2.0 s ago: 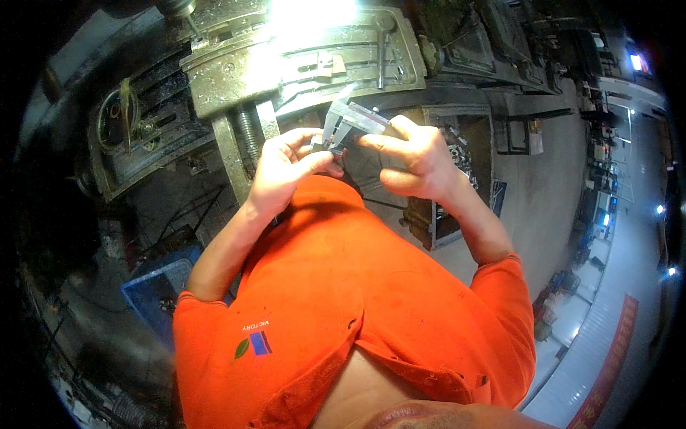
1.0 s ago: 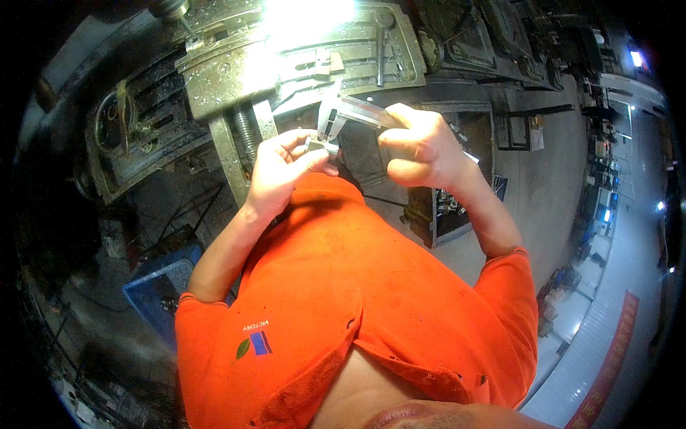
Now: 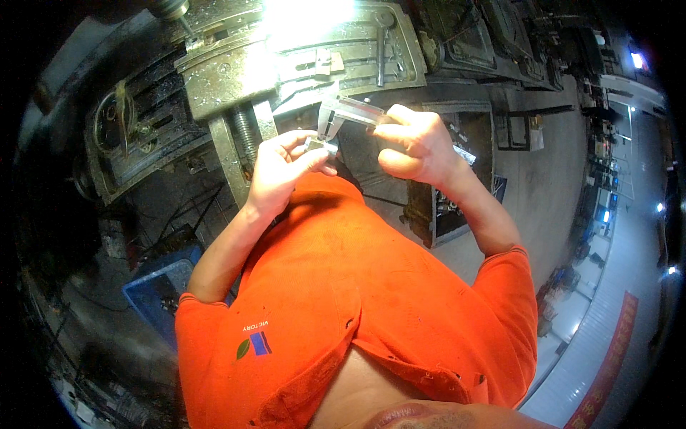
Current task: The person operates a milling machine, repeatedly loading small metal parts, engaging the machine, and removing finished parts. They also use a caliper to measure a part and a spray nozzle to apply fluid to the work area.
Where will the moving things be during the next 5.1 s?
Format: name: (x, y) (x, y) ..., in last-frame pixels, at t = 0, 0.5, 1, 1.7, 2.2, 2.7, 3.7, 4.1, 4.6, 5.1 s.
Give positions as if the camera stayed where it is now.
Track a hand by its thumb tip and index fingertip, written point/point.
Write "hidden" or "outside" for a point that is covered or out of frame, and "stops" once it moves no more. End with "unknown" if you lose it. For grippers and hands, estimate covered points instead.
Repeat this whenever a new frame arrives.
steel vernier caliper: (370, 115) (371, 116) (370, 115) (377, 78) (352, 80) (349, 86) (348, 88) stops
small metal fitting: (320, 146) hidden hidden (321, 146) (334, 155) (337, 158) stops
right hand: (386, 152)/(380, 134) (387, 153)/(380, 136) (386, 151)/(381, 136) (397, 122)/(384, 110) (360, 133)/(351, 127) (352, 143)/(349, 133) stops

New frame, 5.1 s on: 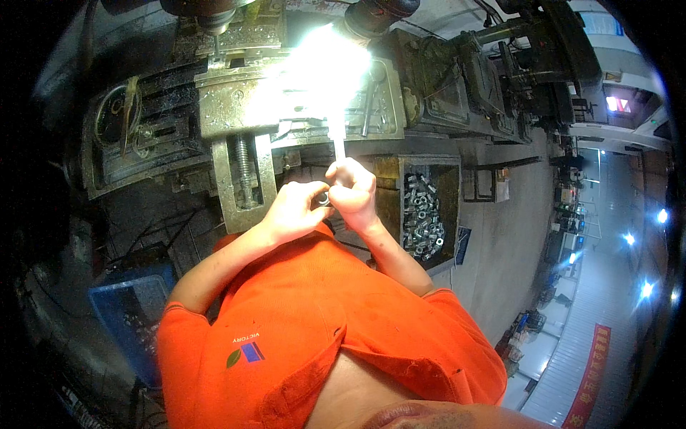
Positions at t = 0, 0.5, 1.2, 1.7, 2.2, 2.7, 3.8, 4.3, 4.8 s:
steel vernier caliper: (338, 137) (349, 135) (354, 146) (347, 149) (360, 140) (355, 120) stops
small metal fitting: (323, 198) (329, 195) (324, 182) (320, 179) (319, 178) (310, 175) (319, 187) (340, 192) (329, 194)
left hand: (333, 207)/(329, 194) (329, 204)/(335, 190) (323, 191)/(331, 176) (320, 186)/(326, 171) (318, 185)/(324, 171) (308, 180)/(314, 167) (317, 198)/(325, 176) (331, 196)/(336, 179) (325, 184)/(331, 180)
right hand: (338, 188)/(333, 177) (346, 181)/(339, 173) (348, 204)/(335, 173) (348, 209)/(333, 186) (358, 176)/(345, 161) (348, 120)/(339, 115) (344, 227)/(334, 209) (344, 232)/(339, 206) (392, 131)/(387, 119)

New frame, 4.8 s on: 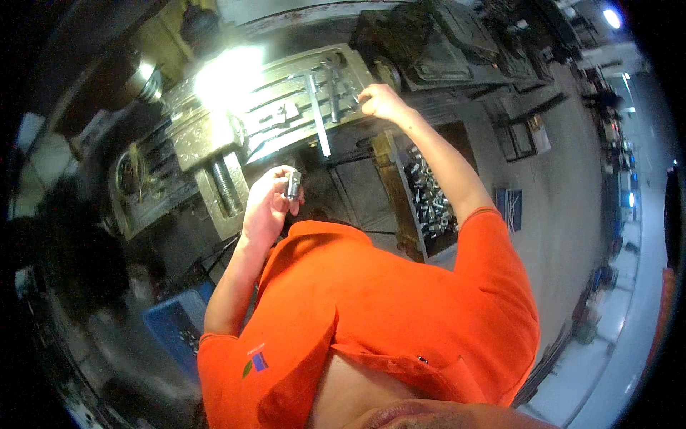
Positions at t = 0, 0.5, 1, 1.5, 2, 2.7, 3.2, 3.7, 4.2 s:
small metal fitting: (293, 186) (276, 192) (278, 201) (264, 191) (245, 188) (253, 185) (258, 189) stops
small metal pin gauge: hidden hidden (351, 103) (257, 172) (239, 176) (248, 173) (256, 178) (259, 174) (261, 174)
left hand: (283, 178)/(293, 172) (264, 190)/(276, 180) (264, 198)/(276, 187) (250, 185)/(266, 175) (233, 182)/(250, 174) (245, 176)/(258, 170) (250, 178)/(264, 172) (248, 175)/(261, 171) (257, 174)/(267, 167)
right hand: (367, 108)/(361, 98) (360, 107)/(360, 100) (376, 109)/(353, 98) (299, 200)/(267, 175) (276, 200)/(243, 177) (274, 195)/(251, 179) (277, 200)/(261, 186) (280, 201)/(267, 184) (268, 178)/(269, 177)

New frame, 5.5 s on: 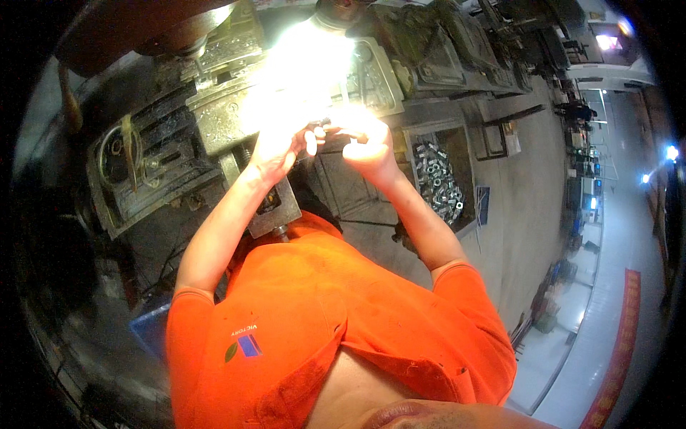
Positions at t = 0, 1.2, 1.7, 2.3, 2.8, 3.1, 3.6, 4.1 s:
small metal fitting: (314, 124) (318, 121) (322, 122) (313, 138) (314, 159) (339, 156) (400, 193) (437, 174)
left hand: (304, 113)/(317, 114) (312, 103)/(322, 103) (317, 115)/(324, 113) (323, 136)/(321, 132) (305, 158)/(306, 154) (334, 154)/(332, 151) (402, 191)/(397, 188) (302, 257)/(300, 243)
right hand: (345, 145)/(332, 126) (351, 129)/(336, 110) (344, 138)/(335, 121) (363, 152)/(363, 142) (373, 112)/(375, 105) (376, 107)/(375, 98) (412, 207)/(402, 202) (433, 184)/(434, 172)

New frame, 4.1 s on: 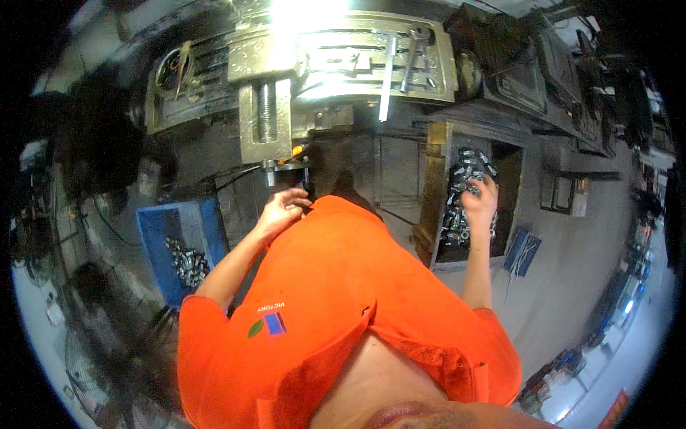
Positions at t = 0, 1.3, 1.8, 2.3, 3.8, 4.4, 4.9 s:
orange spray nozzle gun: (296, 152) (225, 193) (189, 221) (176, 139) (195, 65) (183, 90) (178, 110)
left hand: (300, 209)/(306, 195) (218, 183)/(229, 178) (167, 212)/(182, 189) (194, 144)/(197, 137) (207, 81)/(215, 74) (198, 102)/(206, 96) (197, 109)/(200, 91)
right hand: (467, 194)/(472, 181) (328, 208)/(318, 186) (245, 233)/(240, 226) (304, 199)/(292, 186) (344, 204)/(335, 191) (350, 213)/(343, 198) (362, 218)/(352, 207)

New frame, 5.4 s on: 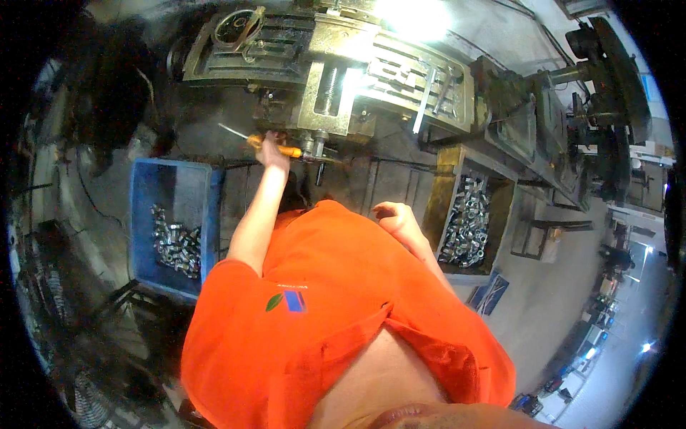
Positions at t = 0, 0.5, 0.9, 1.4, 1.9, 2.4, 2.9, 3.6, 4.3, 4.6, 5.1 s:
orange spray nozzle gun: (266, 145) (296, 136) (302, 145) stops
small metal fitting: hidden hidden hidden hidden hidden (160, 208) (316, 133) (292, 48) (323, 22) stops
left hand: (269, 132)/(267, 133) (307, 126)/(293, 129) (296, 143)/(295, 143) (191, 188)/(182, 179) (174, 218)/(167, 223) (155, 197)/(157, 196) (309, 132)/(311, 125) (291, 50)/(298, 45) (322, 18)/(326, 20) stops
right hand: (383, 221)/(378, 210) (397, 231)/(395, 221) (397, 203)/(392, 192) (388, 184)/(383, 176) (394, 189)/(389, 180) (394, 201)/(391, 189) (322, 182)/(312, 166) (347, 136)/(346, 113) (388, 187)/(387, 169) (388, 185)/(386, 168) (388, 190)/(385, 174)

